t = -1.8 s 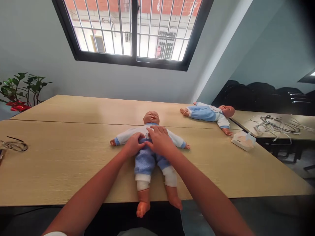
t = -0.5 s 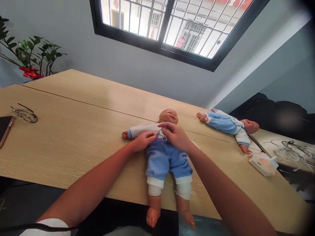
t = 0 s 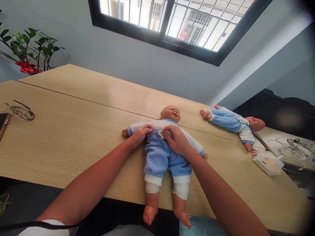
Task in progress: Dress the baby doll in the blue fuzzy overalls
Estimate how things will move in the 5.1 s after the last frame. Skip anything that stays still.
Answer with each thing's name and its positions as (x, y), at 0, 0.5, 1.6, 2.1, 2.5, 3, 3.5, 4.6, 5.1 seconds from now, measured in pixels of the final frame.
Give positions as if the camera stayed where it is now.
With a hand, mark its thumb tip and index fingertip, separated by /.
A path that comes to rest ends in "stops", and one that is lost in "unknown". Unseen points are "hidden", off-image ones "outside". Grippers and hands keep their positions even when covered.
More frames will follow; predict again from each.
baby doll in white shirt: (167, 144) (167, 144) (166, 142) (167, 138) (169, 142) (166, 147) (164, 145) (161, 141) (161, 138)
blue fuzzy overalls: (166, 157) (163, 155) (163, 153) (163, 148) (164, 148) (160, 157) (157, 154) (156, 151) (156, 148)
left hand: (153, 130)/(152, 131) (153, 131)/(152, 129) (154, 129)/(151, 131) (148, 127)/(148, 125) (150, 127)/(148, 125) (149, 123)/(146, 123) (147, 122)/(144, 123) (151, 130)/(144, 133) (136, 116)/(139, 118)
right hand: (165, 132)/(162, 133) (166, 140)/(164, 140) (147, 125)/(141, 122) (160, 115)/(152, 107) (172, 120)/(161, 117) (160, 127)/(149, 127) (160, 129)/(155, 125) (143, 120)/(149, 121) unknown

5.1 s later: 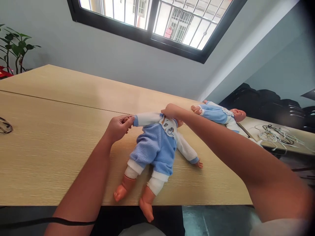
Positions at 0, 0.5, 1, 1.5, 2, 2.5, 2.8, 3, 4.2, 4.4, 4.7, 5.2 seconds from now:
baby doll in white shirt: (160, 137) (162, 136) (157, 136) (160, 140) (160, 140) (161, 141) (164, 141) (169, 141) (166, 145) (167, 146) (168, 147) (166, 147)
blue fuzzy overalls: (156, 148) (155, 146) (152, 146) (155, 150) (160, 152) (160, 152) (159, 152) (163, 152) (165, 156) (166, 158) (168, 160) (165, 162)
left hand: (134, 118)/(136, 119) (133, 117)/(133, 122) (130, 121)/(127, 126) (136, 116)/(131, 114) (173, 129)/(173, 130) (173, 130)/(173, 128) (169, 129)/(170, 129) (171, 129)/(173, 130) (180, 142)/(175, 135) (181, 146)/(177, 138) (183, 152)/(178, 143) (183, 155)/(180, 145)

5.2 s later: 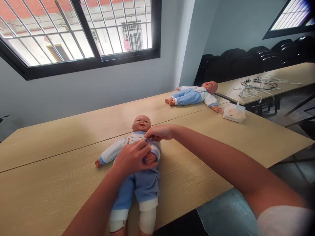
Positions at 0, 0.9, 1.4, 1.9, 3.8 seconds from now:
baby doll in white shirt: (138, 161) (140, 161) (143, 163) (144, 165) (149, 166)
blue fuzzy overalls: (136, 179) (138, 181) (139, 183) (140, 186) (144, 193)
left hand: (155, 161)/(148, 152) (152, 163)/(147, 155) (151, 164)/(151, 155) (153, 170)/(155, 158) (159, 191)/(159, 177)
right hand: (143, 139)/(149, 138) (154, 141)/(158, 142) (162, 144)/(163, 148) (153, 149)/(168, 150) (176, 143)/(177, 149)

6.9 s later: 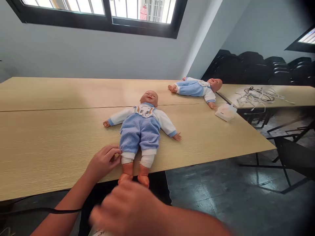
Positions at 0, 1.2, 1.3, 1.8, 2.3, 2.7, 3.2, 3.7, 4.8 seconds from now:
baby doll in white shirt: (143, 123) (143, 126) (144, 126) (146, 125) (146, 125) (146, 125) (146, 125) (146, 125) (143, 115)
blue fuzzy overalls: (140, 132) (140, 139) (141, 139) (142, 139) (143, 135) (144, 135) (145, 136) (144, 135) (142, 120)
left hand: (119, 155)/(121, 154) (147, 180)/(148, 174) (149, 181)/(150, 176) (131, 125)/(133, 122) (131, 116)/(128, 122) (132, 117)/(131, 120) (135, 109)/(138, 109) (135, 109)/(134, 110) (160, 140)/(159, 134)

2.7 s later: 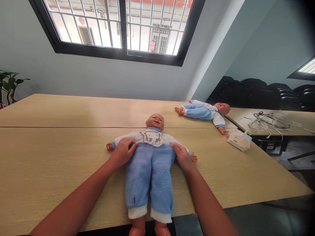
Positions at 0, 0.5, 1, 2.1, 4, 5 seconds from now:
baby doll in white shirt: (151, 151) (151, 151) (151, 151) (148, 140) (49, 99) (59, 102)
blue fuzzy overalls: (150, 168) (151, 167) (150, 166) (149, 149) (53, 102) (63, 105)
left hand: (138, 143)/(136, 146) (141, 134)/(144, 133) (140, 133)/(140, 133) (168, 173)/(166, 165) (87, 102)/(87, 105) (121, 130)/(118, 134)
right hand: (172, 143)/(169, 150) (164, 136)/(162, 135) (163, 136)/(162, 135) (188, 131)/(187, 127) unknown

